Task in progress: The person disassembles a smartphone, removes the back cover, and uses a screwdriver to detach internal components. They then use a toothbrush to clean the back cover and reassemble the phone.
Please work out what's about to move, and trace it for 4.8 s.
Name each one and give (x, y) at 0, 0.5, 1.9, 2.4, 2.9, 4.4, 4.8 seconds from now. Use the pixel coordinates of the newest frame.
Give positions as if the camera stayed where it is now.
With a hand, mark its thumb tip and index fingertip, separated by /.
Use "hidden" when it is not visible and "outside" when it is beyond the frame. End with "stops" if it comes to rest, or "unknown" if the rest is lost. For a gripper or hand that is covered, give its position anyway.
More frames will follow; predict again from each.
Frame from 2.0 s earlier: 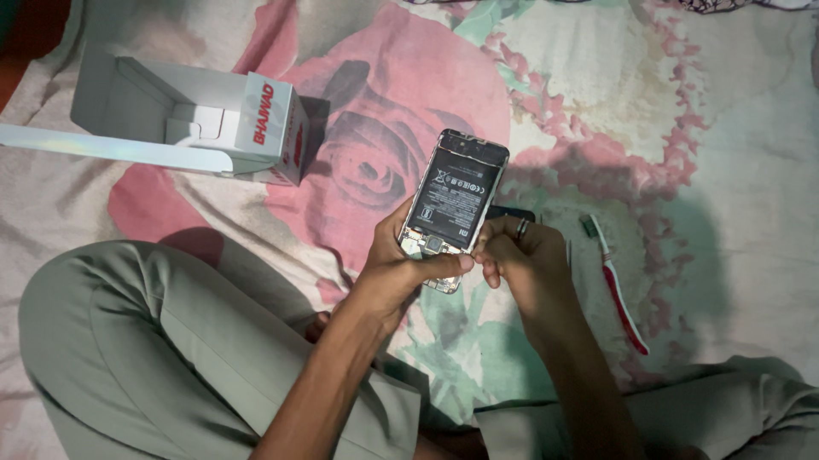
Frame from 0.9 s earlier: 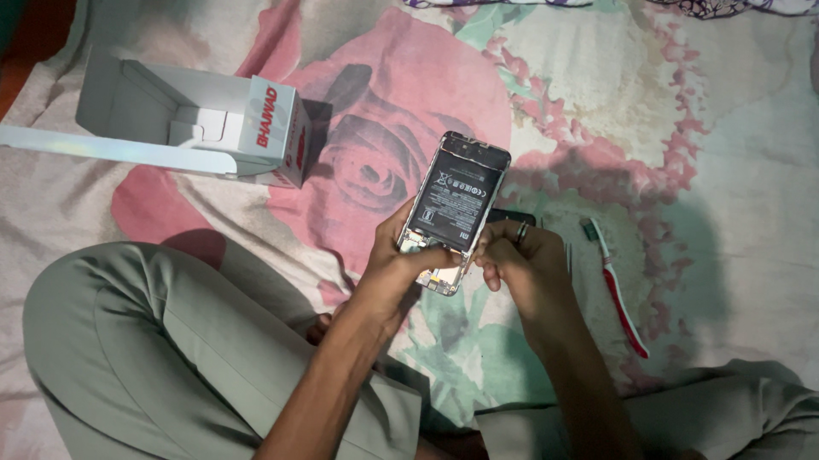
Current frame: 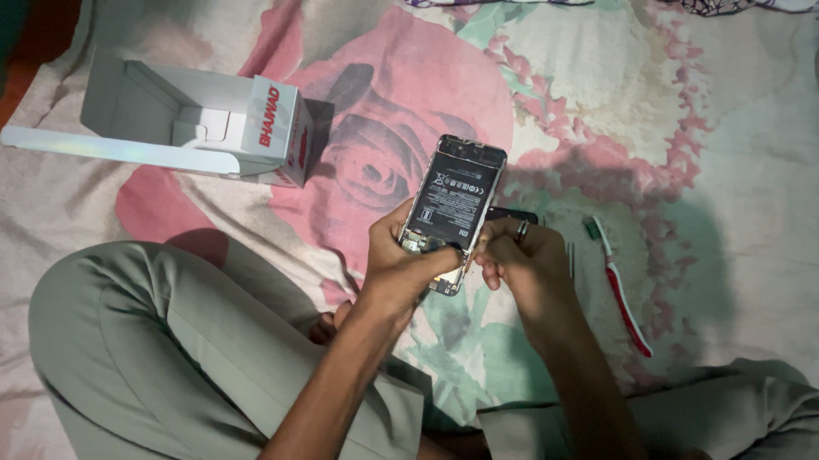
opened smartphone: (452, 215) (445, 225) (451, 204) (442, 205) (432, 209) (443, 232) (433, 235)
black phone battery: (453, 204) (445, 214) (452, 192) (443, 192) (432, 196) (444, 219) (433, 224)
left hand: (466, 253)/(465, 215) (460, 258)/(458, 225) (464, 235)/(462, 208) (454, 235)/(455, 206) (440, 241)/(441, 215) (458, 264)/(456, 237) (444, 263)/(442, 237)
right hand: (492, 239)/(478, 245) (487, 247)/(474, 254) (485, 227)/(474, 236) (476, 226)/(466, 235) (465, 235)/(456, 241) (477, 256)/(467, 263) (467, 255)/(456, 264)

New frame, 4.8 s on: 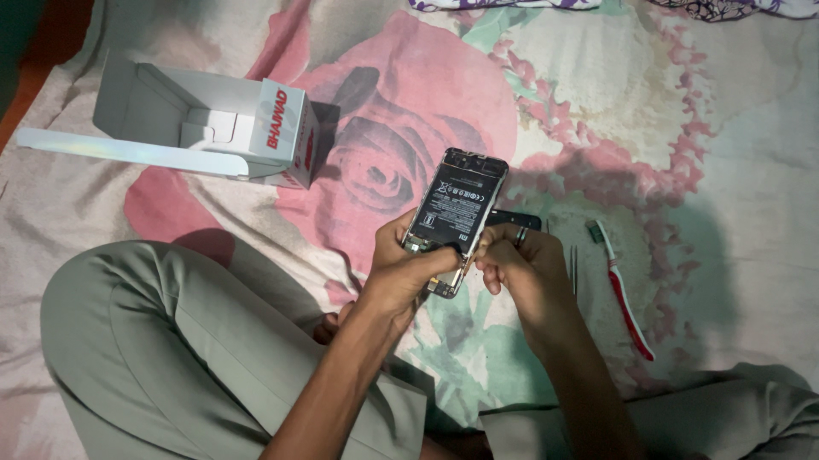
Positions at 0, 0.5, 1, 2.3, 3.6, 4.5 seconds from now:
opened smartphone: (454, 222) (455, 225) (442, 246) (422, 250) (405, 291) (391, 300)
black phone battery: (456, 210) (456, 213) (443, 235) (421, 239) (401, 282) (387, 292)
left hand: (467, 250)/(465, 224) (468, 258)/(467, 231) (455, 276)/(454, 248) (430, 285)/(432, 258) (415, 326)/(417, 297) (394, 340)/(399, 312)
right hand: (489, 243)/(478, 252) (489, 249)/(479, 259) (476, 261)/(465, 270) (457, 272)/(444, 282) (446, 304)/(432, 313) (429, 318)/(415, 329)

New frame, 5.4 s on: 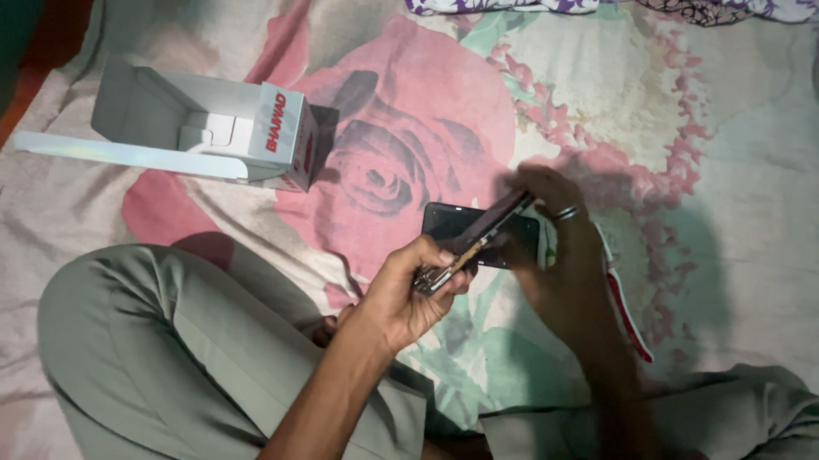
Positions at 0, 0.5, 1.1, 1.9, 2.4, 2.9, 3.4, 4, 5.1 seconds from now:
opened smartphone: (476, 240) (477, 245) (466, 240) (507, 253) (541, 259) (559, 249) (570, 236) (582, 226) (574, 214)
black phone battery: hidden hidden hidden (474, 206) (510, 198) (559, 199) (587, 204) (589, 205) (581, 210)
left hand: (445, 251)/(459, 257) (434, 238)/(463, 258) (441, 243)/(470, 252) (488, 236)/(496, 237) (523, 250)/(527, 254) (548, 261)/(562, 239) (564, 251)/(567, 188) (575, 245)/(565, 173) (559, 203)/(576, 174)
right hand: (503, 237)/(529, 180) (516, 225)/(527, 198) (519, 219)/(512, 222) (506, 229)/(438, 191) (534, 228)/(483, 177) (570, 201)/(568, 179) (617, 210)/(606, 177) (630, 216)/(624, 177) (611, 197)/(609, 171)

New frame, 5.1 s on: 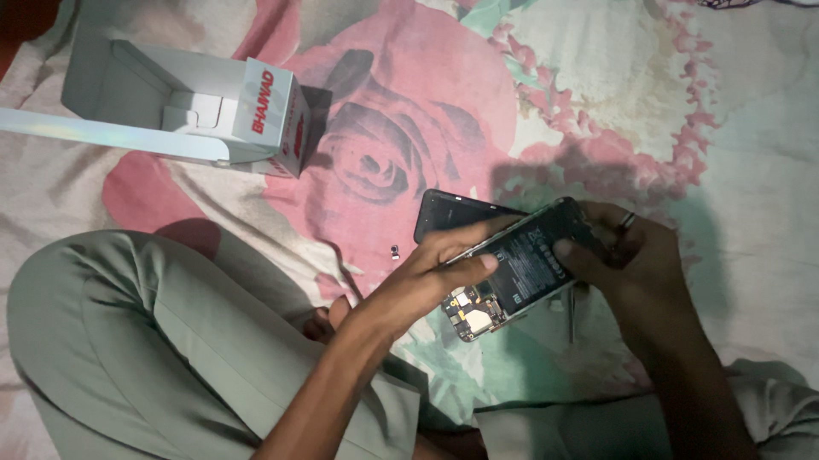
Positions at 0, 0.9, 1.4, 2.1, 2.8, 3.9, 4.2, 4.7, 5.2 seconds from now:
opened smartphone: (521, 268) (499, 247) (494, 252) (486, 223) (429, 225) (441, 254) (449, 280) (444, 291) (464, 312)
black phone battery: (529, 264) (506, 238) (503, 246) hidden hidden hidden hidden (438, 312) (458, 327)
metal tweezers: (571, 307) (571, 307) (571, 307) (571, 307) (571, 307) (562, 198) hidden hidden hidden
left hand: (497, 265)/(522, 226) (471, 232)/(488, 227) (465, 217)/(499, 227) (453, 204)/(457, 198) (399, 183)/(415, 183) (430, 192)/(446, 186) (440, 213)/(471, 206) (468, 204)/(506, 266) (506, 228)/(528, 304)
right hand: (562, 250)/(563, 218) (552, 247)/(558, 189) (560, 259)/(550, 236) (515, 238)/(523, 232) (500, 310)/(503, 279) (571, 224)/(575, 222) (543, 242)/(546, 220) (536, 242)/(530, 216) (529, 246)/(526, 267)

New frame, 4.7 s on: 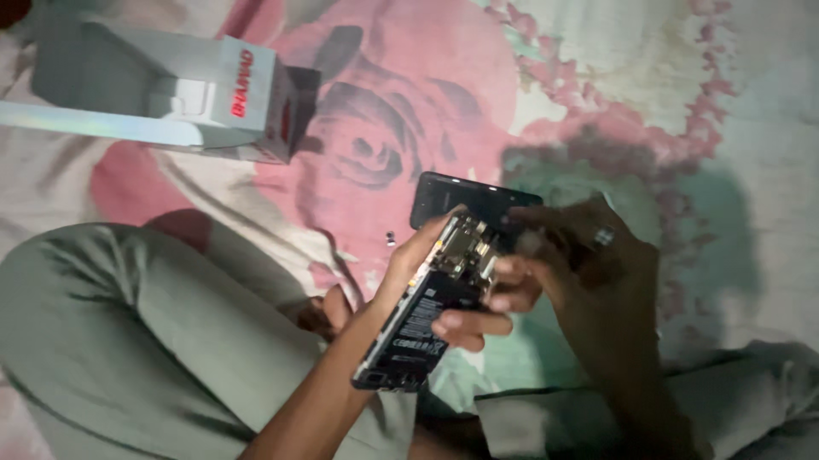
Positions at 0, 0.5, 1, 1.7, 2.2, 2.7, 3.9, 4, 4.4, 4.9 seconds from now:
opened smartphone: (429, 303) (452, 324) (461, 326) (463, 336) (475, 328) (477, 331) (371, 234) (375, 230) (366, 217) (313, 190)
black phone battery: (422, 326) (444, 341) (449, 341) (452, 350) (465, 343) (469, 344) (371, 246) (375, 243) (369, 230) (330, 214)
metal tweezers: hidden hidden (623, 242) (620, 247) (627, 253) (634, 254) hidden hidden (504, 282) (504, 282)
left hand: (455, 208)/(496, 276) (497, 233)/(519, 318) (490, 237)/(517, 257) (489, 240)/(530, 273) (505, 276)/(493, 307) (508, 271)/(475, 307) (336, 158)/(368, 180) (340, 154)/(371, 174) (343, 159)/(362, 175) (283, 141)/(288, 148)
right hand: (529, 247)/(523, 219) (522, 252)/(520, 273) (534, 253)/(532, 263) (523, 262)/(526, 275) (524, 260)/(525, 275) (522, 264)/(526, 276) (564, 291)/(576, 287) (568, 289)/(581, 285) (551, 269)/(550, 259) (425, 247)/(391, 233)

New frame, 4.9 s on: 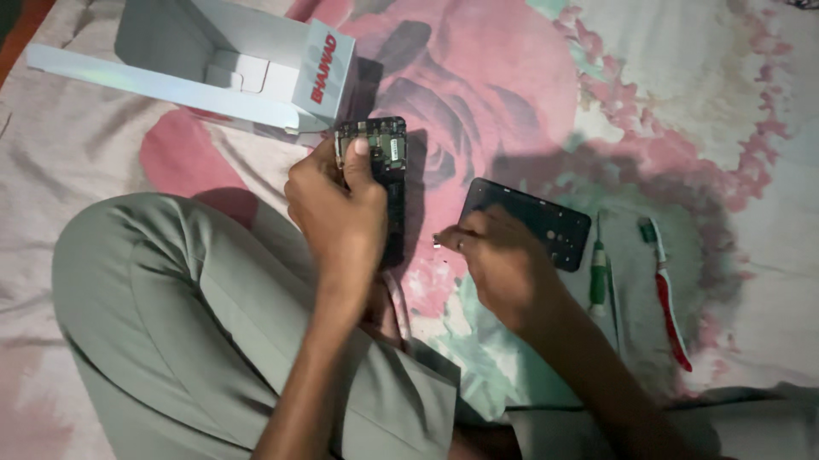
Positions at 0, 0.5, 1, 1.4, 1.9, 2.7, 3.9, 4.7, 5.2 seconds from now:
opened smartphone: (377, 192) (391, 198) (395, 205) (420, 220) (467, 253) (465, 261) (466, 269) (467, 269) (463, 263)
black phone battery: (392, 217) (402, 219) (403, 226) (425, 235) (463, 268) (463, 277) (464, 284) (465, 283) (460, 275)
tiny black and silver phone component: (438, 241) (441, 247) (457, 235) (472, 224) (495, 207) (488, 216) (493, 220) (490, 221) hidden
left hand: (358, 140)/(358, 146) (374, 144)/(376, 156) (378, 147)/(384, 163) (408, 156)/(415, 182) (473, 187)/(491, 206) (478, 197)/(492, 215) (483, 206)/(495, 225) (477, 209)/(493, 224) (474, 203)/(489, 221)
right hand: (475, 259)/(443, 241) (466, 257)/(446, 247) (461, 257)/(439, 241) (489, 221)/(485, 207) (504, 216)/(504, 207) (500, 234)/(503, 219) (503, 227)/(512, 216) (500, 228)/(503, 214) (492, 223)/(500, 216)

